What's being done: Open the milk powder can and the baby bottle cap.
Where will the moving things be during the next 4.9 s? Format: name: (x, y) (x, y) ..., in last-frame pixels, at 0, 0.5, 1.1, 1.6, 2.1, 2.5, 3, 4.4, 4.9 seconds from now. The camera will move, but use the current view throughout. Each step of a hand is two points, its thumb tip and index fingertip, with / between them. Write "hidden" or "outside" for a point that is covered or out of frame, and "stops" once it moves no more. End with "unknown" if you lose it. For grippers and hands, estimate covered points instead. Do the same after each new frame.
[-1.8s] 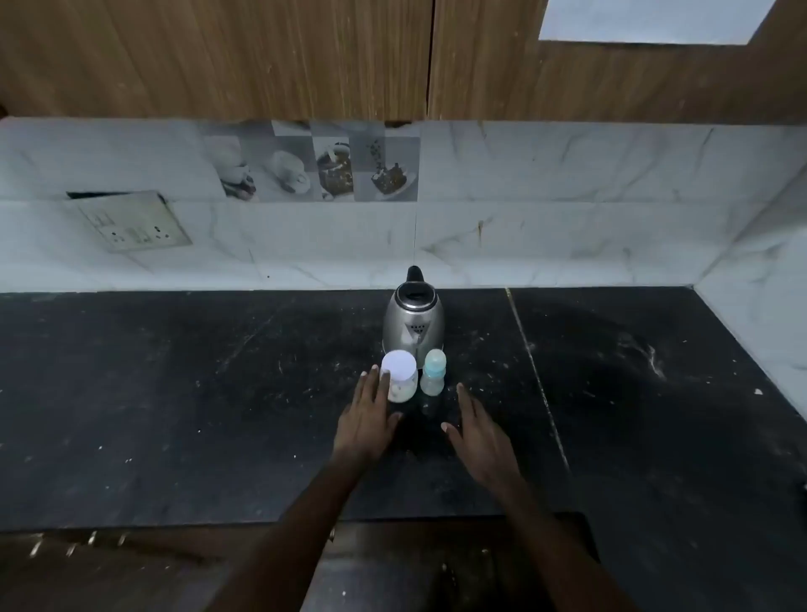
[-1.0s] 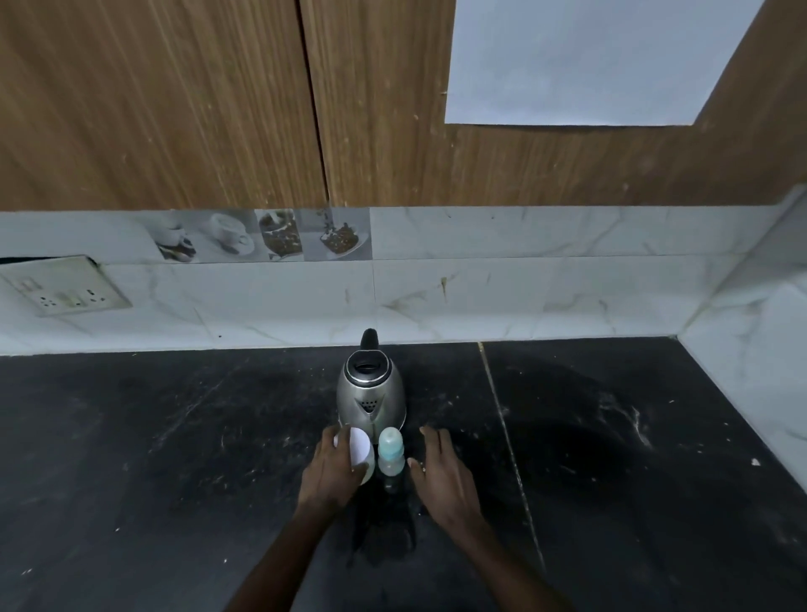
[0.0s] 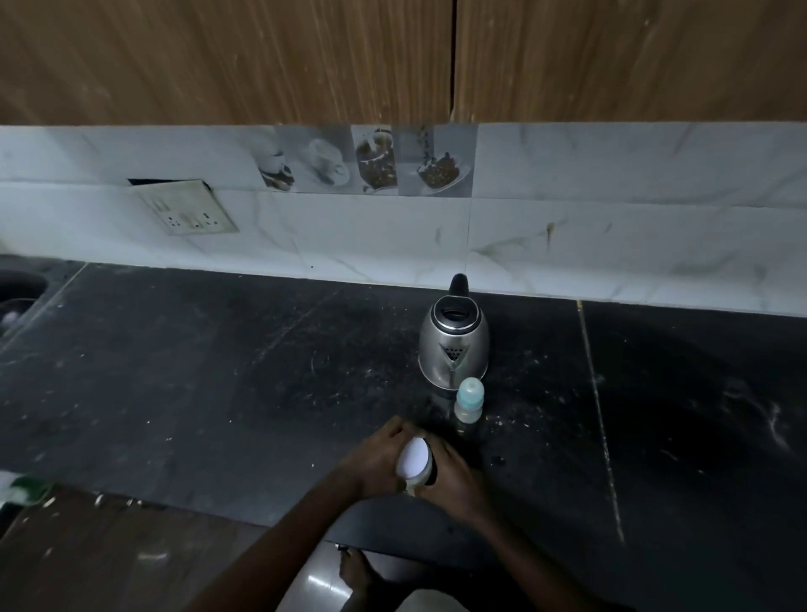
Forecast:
clear milk powder jar: (420, 474) (426, 488) (427, 489) (424, 491) (421, 493) (412, 475) stops
round lavender lid: (412, 457) (415, 469) (418, 471) (413, 464) (420, 476) (393, 429) (360, 469) stops
clear bottle cap: (470, 389) (470, 389) (470, 389) (470, 389) (470, 389) (470, 389) (470, 389) (474, 464) (474, 467)
left hand: (407, 477)/(415, 431) (419, 494)/(415, 434) (424, 493)/(413, 442) (435, 482)/(395, 474) (416, 498)/(432, 450) (407, 431)/(379, 420) (376, 495)/(352, 485) (485, 479)/(472, 436) (472, 457)/(480, 454)
right hand: (415, 475)/(416, 447) (406, 504)/(421, 444) (405, 495)/(423, 443) (404, 489)/(420, 452) (402, 496)/(422, 461) (392, 509)/(424, 457) (474, 470)/(493, 418) (462, 504)/(474, 471) (479, 491)/(468, 458)

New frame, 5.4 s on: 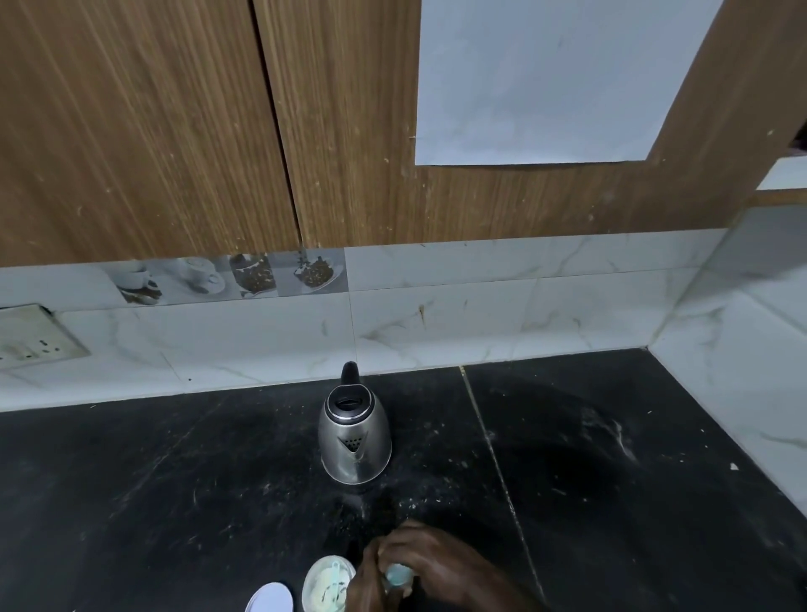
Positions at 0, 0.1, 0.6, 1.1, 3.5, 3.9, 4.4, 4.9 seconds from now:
clear baby bottle: hidden (399, 589) (399, 588) (399, 586) hidden hidden hidden (404, 562)
clear bottle cap: (398, 574) (398, 568) (444, 558) (445, 569) (438, 575) stops
blue nipple ring: hidden (399, 580) (397, 566) (398, 565) (404, 544) (404, 549) (408, 555) (431, 522)
left hand: (395, 570)/(403, 566) (412, 590)/(407, 555) (403, 584)/(387, 540) (405, 584)/(388, 542) (432, 572)/(400, 531) (429, 565)/(399, 526) (424, 569)/(398, 530) (415, 577)/(400, 540)
right hand: (400, 562)/(382, 566) (412, 557)/(384, 556) (441, 577)/(430, 531) (440, 588)/(442, 564) (401, 552)/(403, 537) (412, 547)/(388, 533) (427, 560)/(391, 546) (440, 535)/(420, 504)

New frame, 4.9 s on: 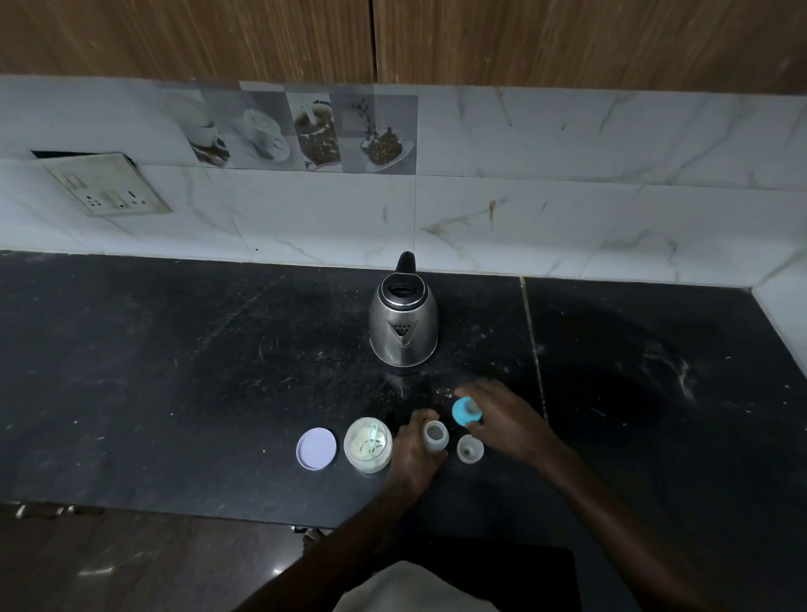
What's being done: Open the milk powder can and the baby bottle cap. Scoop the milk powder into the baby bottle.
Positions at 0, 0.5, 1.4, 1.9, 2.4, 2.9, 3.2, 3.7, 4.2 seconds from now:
clear milk powder jar: (368, 445) (368, 445) (365, 447) (360, 427) (369, 425) (364, 422) (370, 424) stops
blue nipple ring: (467, 410) (507, 456) stops
small pale green scoop: hidden hidden hidden hidden hidden (366, 426) (373, 426) (384, 426) (388, 432)
left hand: (443, 450)/(434, 419) (448, 468)/(432, 416) (380, 474)/(364, 424) (375, 454)/(357, 404) (383, 450)/(366, 403) (377, 448)/(355, 403) (380, 446)/(362, 401) (383, 451)/(357, 403) (383, 455)/(355, 407)
right hand: (473, 423)/(458, 393) (502, 477)/(511, 449) (389, 443)/(381, 443) (378, 419)/(374, 422) (392, 436)/(382, 427) (392, 444)/(384, 429) (397, 458)/(390, 453) (404, 428)/(400, 428) (410, 438)/(404, 434)

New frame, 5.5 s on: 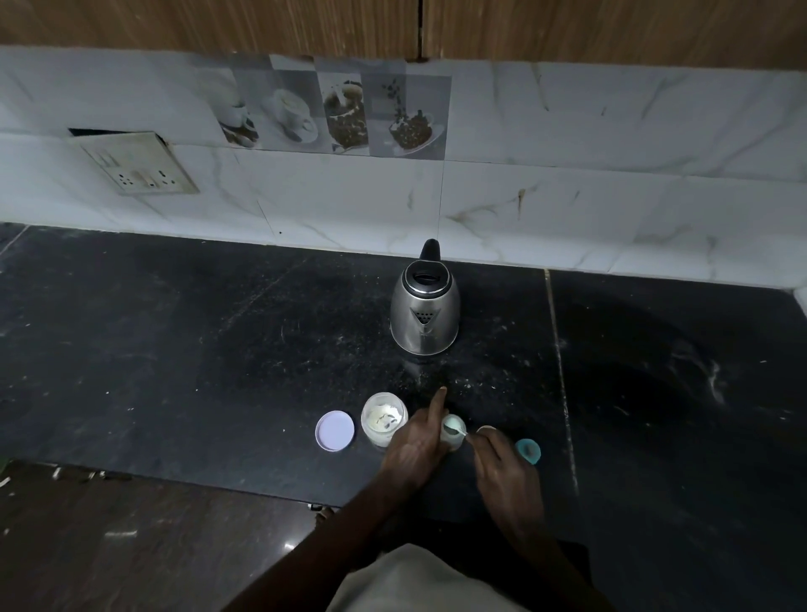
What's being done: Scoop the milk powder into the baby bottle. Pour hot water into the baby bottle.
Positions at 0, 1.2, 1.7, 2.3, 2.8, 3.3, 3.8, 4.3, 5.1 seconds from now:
small pale green scoop: (458, 429) (466, 413) (396, 405) (392, 412) (389, 417) (389, 417) (389, 417) (389, 417) hidden
steel electric kettle: (425, 307) (425, 307) (425, 307) (425, 307) (425, 307) (425, 307) (425, 309) (426, 308) (443, 329)
left hand: (452, 442)/(436, 385) (436, 446)/(441, 391) (391, 432)/(372, 385) (373, 422)/(368, 385) (364, 415)/(366, 380) (418, 305)/(400, 285) (419, 281)/(414, 286) (429, 291)/(411, 282) (452, 368)/(431, 311)
right hand: (482, 449)/(473, 440) (488, 429)/(485, 424) (407, 407)/(405, 405) (396, 416)/(392, 408) (420, 393)/(417, 388) (466, 321)/(470, 304) (428, 252)/(433, 279) (416, 261)/(423, 271) (445, 317)/(455, 310)

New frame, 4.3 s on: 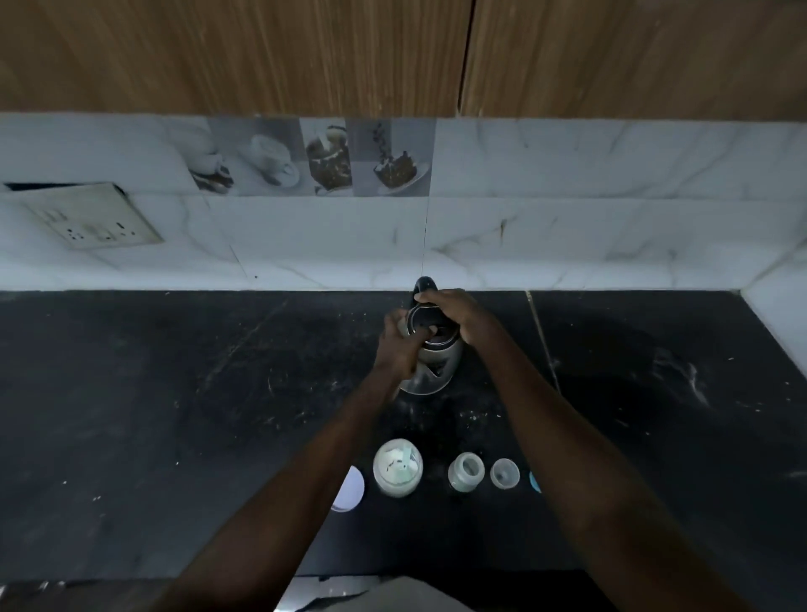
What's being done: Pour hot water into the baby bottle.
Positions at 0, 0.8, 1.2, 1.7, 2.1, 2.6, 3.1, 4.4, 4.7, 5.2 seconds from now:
steel electric kettle: (430, 346) (456, 366) (466, 384) (475, 385) (477, 385) (470, 382) (470, 375) stops
left hand: (433, 329)/(412, 320) (474, 409)/(441, 350) (487, 438)/(453, 375) (491, 443)/(460, 380) (494, 448)/(462, 385) (489, 445)/(455, 384) (486, 438)/(454, 378) stops
right hand: (415, 298)/(422, 307) (460, 357)/(466, 347) (469, 386)/(481, 364) (478, 401)/(488, 375) (480, 406)/(492, 378) (473, 406)/(484, 376) stops

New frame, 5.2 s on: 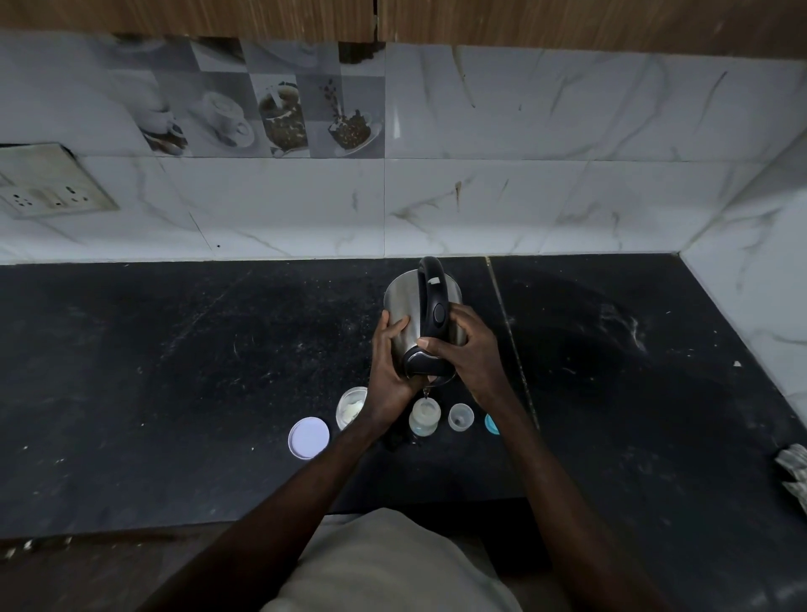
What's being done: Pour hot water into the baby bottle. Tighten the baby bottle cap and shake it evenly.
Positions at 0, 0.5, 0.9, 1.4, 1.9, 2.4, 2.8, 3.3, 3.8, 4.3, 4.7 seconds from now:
blue nipple ring: (490, 424) (490, 424) (490, 424) (490, 424) (490, 424) (490, 424) (490, 424) (492, 417) (425, 412) stops
steel electric kettle: (422, 318) (423, 322) (419, 321) (395, 300) (388, 306) stops
left hand: (438, 374)/(405, 322) (439, 377)/(406, 324) (435, 364)/(408, 312) (398, 301)/(383, 278) (389, 293)/(390, 286) (393, 286)/(386, 287) (415, 380)/(397, 344) (431, 430)/(423, 400) (434, 420)/(420, 407) stops
right hand: (419, 339)/(434, 312) (421, 343)/(434, 315) (419, 314)/(428, 298) (385, 256)/(388, 270) (389, 249)/(387, 262) (413, 267)/(407, 270) (507, 385)/(490, 368) (495, 422)/(492, 405) (432, 419)/(418, 400) (424, 417)/(421, 393) (428, 416)/(423, 395)

